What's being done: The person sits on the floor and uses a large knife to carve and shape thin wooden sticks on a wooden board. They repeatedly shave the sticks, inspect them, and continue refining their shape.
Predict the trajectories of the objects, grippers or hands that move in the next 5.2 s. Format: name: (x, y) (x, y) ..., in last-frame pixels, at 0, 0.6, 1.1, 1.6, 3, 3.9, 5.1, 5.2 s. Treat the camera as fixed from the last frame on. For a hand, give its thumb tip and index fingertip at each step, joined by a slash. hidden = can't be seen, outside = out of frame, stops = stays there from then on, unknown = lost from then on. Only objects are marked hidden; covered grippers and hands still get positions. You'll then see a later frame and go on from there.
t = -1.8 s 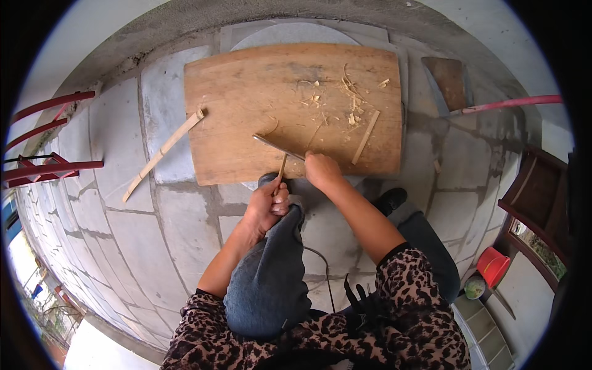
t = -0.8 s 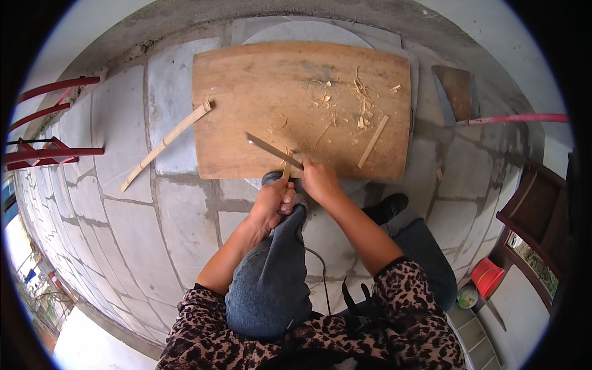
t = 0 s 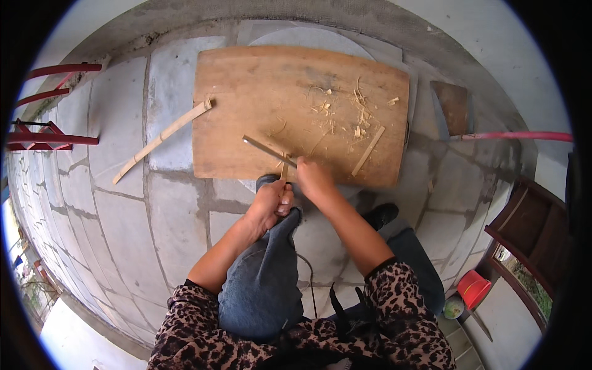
steel cleaver: (273, 153) (278, 148) (280, 147) (282, 145) (279, 153) (282, 151) (283, 153) (278, 151)

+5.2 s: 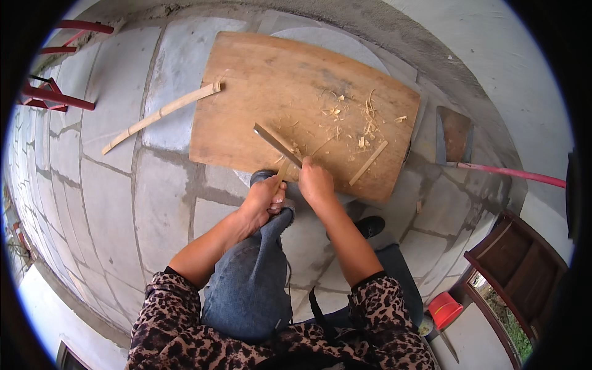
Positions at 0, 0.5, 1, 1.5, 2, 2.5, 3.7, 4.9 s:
steel cleaver: (280, 147) (284, 149) (279, 152) (331, 141) (290, 151) (285, 158) (274, 165) (284, 148)
short whittled bamboo strip: (281, 173) (287, 172) (286, 173) (272, 164) (279, 174) (280, 177) (274, 180) (283, 170)
left hand: (276, 176)/(283, 187) (285, 177)/(290, 188) (284, 178)/(287, 188) (261, 179)/(268, 190) (272, 181)/(272, 194) (277, 181)/(274, 196) (274, 181)/(274, 196) (284, 180)/(282, 192)
right hand: (308, 173)/(309, 167) (306, 172)/(307, 167) (304, 174)/(305, 169) (326, 167)/(333, 167) (309, 177)/(314, 175) (308, 178)/(310, 174) (301, 178)/(303, 175) (309, 169)/(310, 166)

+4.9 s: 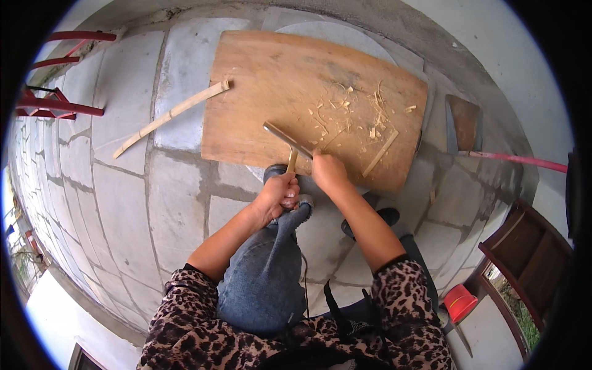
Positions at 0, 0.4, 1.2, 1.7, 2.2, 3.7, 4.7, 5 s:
steel cleaver: (290, 142) (275, 160) (313, 124) (313, 124) (313, 124) (313, 124) (313, 124) (322, 129)
short whittled bamboo strip: (291, 164) (288, 165) (289, 148) (310, 152) (316, 148) (326, 157) (308, 160) (289, 155)
left hand: (293, 173)/(292, 186) (292, 177)/(288, 189) (288, 169)/(299, 172) (298, 184)/(308, 182) (292, 177)/(296, 181) (285, 172)/(291, 169) (280, 176)/(281, 180) (271, 174)/(272, 179)
right hand: (317, 162)/(318, 159) (314, 173)/(315, 170) (319, 155)/(319, 149) (322, 125)/(311, 136) (345, 120)/(337, 128) (351, 148)/(346, 144) (340, 146)/(329, 143) (335, 165)/(348, 145)

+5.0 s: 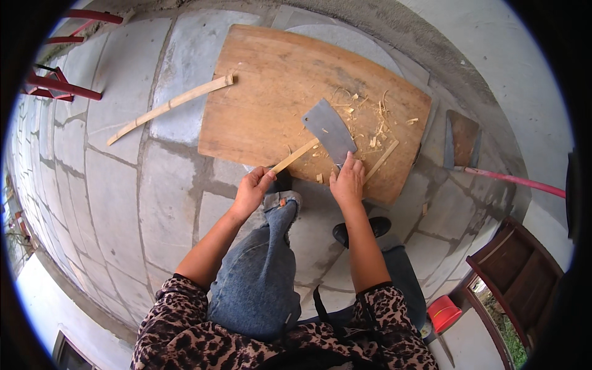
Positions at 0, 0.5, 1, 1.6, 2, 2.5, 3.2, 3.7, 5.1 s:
steel cleaver: (331, 134) (333, 139) (312, 160) (321, 160) (320, 159) (328, 152) (323, 146) (321, 145) (326, 141)
short whittled bamboo strip: (293, 157) (283, 163) (289, 167) (299, 164) (306, 165) (312, 154) (318, 152) stops
left hand: (273, 174)/(273, 179) (269, 178)/(268, 171) (288, 175)/(282, 172) (298, 176)/(288, 177) (306, 172)/(298, 167) (311, 159)/(309, 148) (317, 157)/(317, 145) (317, 158)/(316, 147) (315, 155)/(315, 141)
right hand: (337, 171)/(353, 153) (335, 168)/(345, 157) (323, 191)/(326, 193) (327, 199)/(328, 195) (325, 194)/(326, 192) (335, 194)/(337, 191) (339, 190)/(341, 187) (339, 188)/(341, 190) (337, 187)/(344, 185)

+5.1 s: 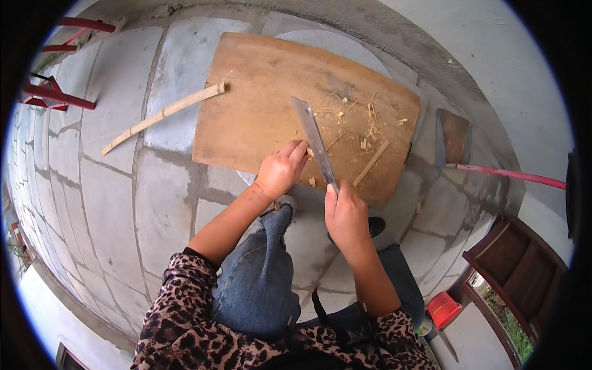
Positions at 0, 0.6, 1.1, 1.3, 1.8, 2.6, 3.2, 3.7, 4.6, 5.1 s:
steel cleaver: (315, 143) (312, 134) (298, 145) (294, 144) (313, 132) (315, 142) (324, 143) (313, 150) (322, 143) (335, 145)
short whittled bamboo strip: (309, 152) (307, 144) (296, 152) (294, 147) (302, 138) (307, 148) (312, 146) (312, 155) (318, 153) (324, 151)
left hand: (306, 158)/(306, 144) (304, 152)/(304, 140) (293, 157)/(299, 146) (291, 158)/(296, 145) (277, 158)/(274, 148) (275, 156)/(272, 150) (275, 161)/(272, 155) (274, 162)/(272, 156) (277, 163)/(274, 157) (278, 166)/(275, 160)
right hand: (329, 188)/(336, 186) (325, 181)/(331, 183) (317, 190)/(325, 187) (312, 192)/(323, 189) (325, 182)/(333, 182) (327, 181)/(333, 181) (331, 191)/(338, 189) (327, 188)/(334, 189) (335, 185)/(341, 183) (334, 186)/(342, 186)

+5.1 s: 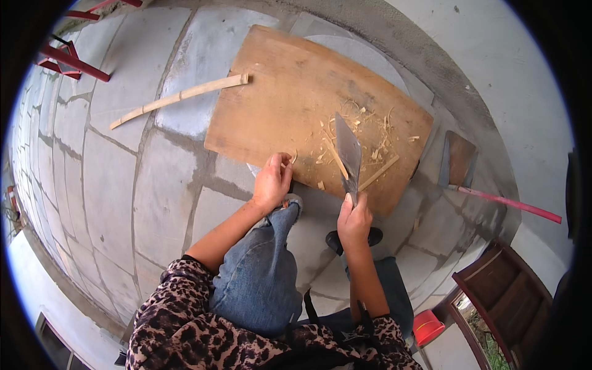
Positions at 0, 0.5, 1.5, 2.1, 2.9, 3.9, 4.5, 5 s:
steel cleaver: (349, 155) (336, 157) (336, 167) (346, 150) (360, 153) (352, 158) (344, 158) (344, 158)
short whittled bamboo strip: (337, 159) (335, 168) (332, 178) (358, 156) (361, 166) (301, 268) (280, 273) (301, 261)
thin split bamboo piece: hidden hidden hidden hidden (380, 169) (402, 228) stops
left hand: (290, 168)/(288, 162) (291, 169)/(289, 164) (305, 182)/(303, 181) (305, 180)/(302, 181) (306, 180)/(303, 180) (292, 174)/(291, 175) (199, 200)/(198, 198) (219, 172)/(220, 169)
right hand: (343, 195)/(350, 195) (343, 196)/(349, 198) (341, 200)/(347, 201) (345, 181)/(352, 181) (356, 180)/(362, 176) (355, 192)/(365, 181) (284, 267)/(287, 267) (306, 237)/(308, 238)

